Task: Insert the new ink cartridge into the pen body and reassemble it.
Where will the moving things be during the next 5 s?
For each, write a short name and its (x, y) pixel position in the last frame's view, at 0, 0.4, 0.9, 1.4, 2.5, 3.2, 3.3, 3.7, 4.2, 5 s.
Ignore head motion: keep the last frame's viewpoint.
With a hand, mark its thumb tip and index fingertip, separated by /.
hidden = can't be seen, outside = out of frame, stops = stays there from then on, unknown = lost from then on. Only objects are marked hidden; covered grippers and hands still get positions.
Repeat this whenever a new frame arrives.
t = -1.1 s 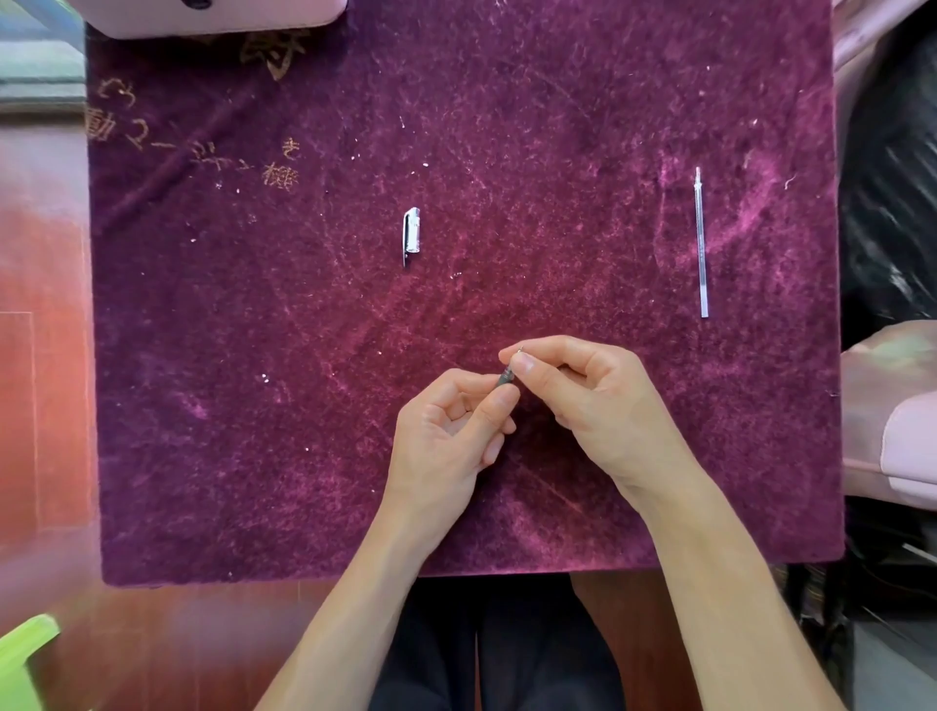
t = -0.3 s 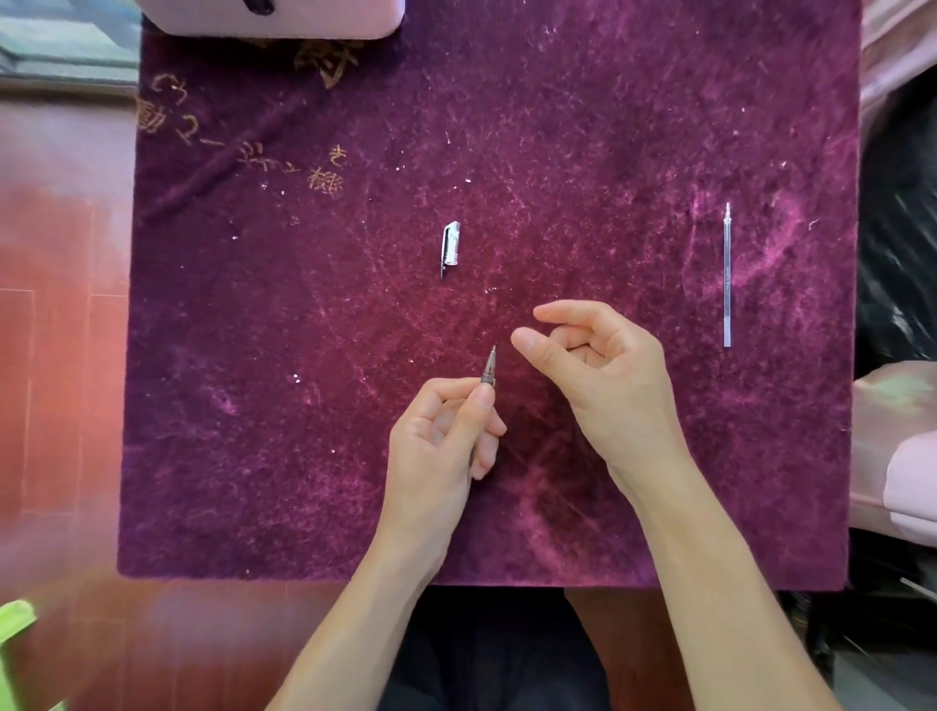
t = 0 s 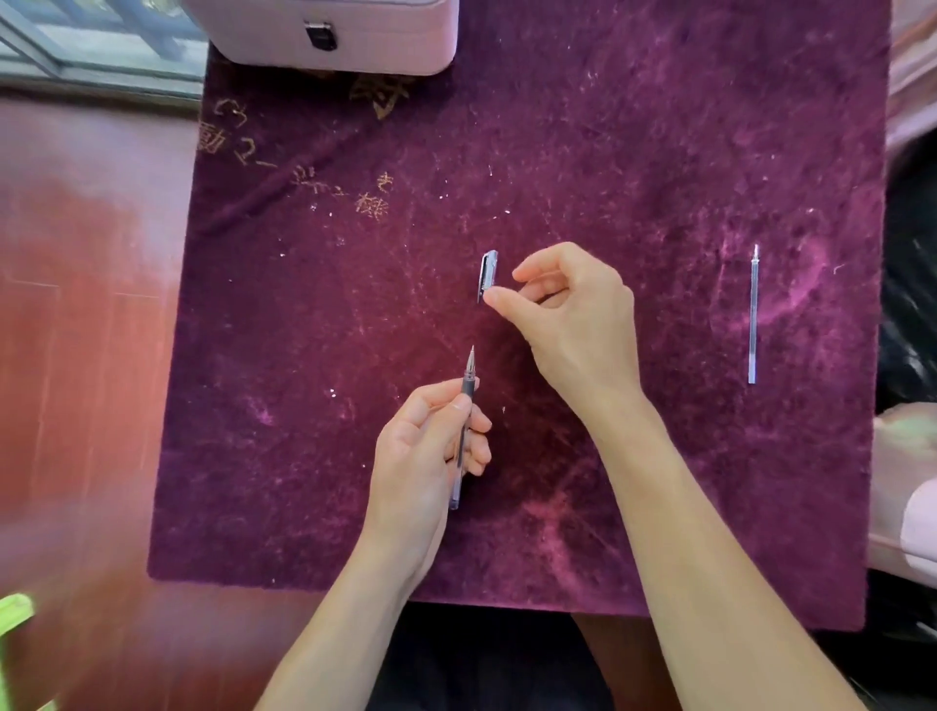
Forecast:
clear pen with black grip: (463, 425) (458, 424) (485, 433) (579, 446) (585, 456) (583, 452) (583, 452) (577, 450) (560, 462) (567, 354)
clear pen cap with clip: (488, 273) (488, 273) (529, 290) (635, 374) (645, 376) (627, 390) (625, 390) (616, 394) (584, 402) (567, 278)
left hand: (463, 404)/(480, 391) (461, 404)/(476, 389) (488, 413)/(503, 392) (583, 439)/(598, 414) (587, 452)/(604, 421) (592, 444)/(596, 427) (591, 441)/(592, 426) (585, 441)/(588, 438) (568, 455)/(575, 454) (579, 341)/(562, 338)
right hand: (492, 286)/(516, 281) (466, 260)/(502, 254) (518, 280)/(539, 267) (651, 373)/(648, 351) (665, 377)/(663, 348) (649, 378)/(645, 357) (643, 381)/(642, 360) (631, 382)/(632, 370) (602, 393)/(594, 385) (656, 450)/(654, 452)

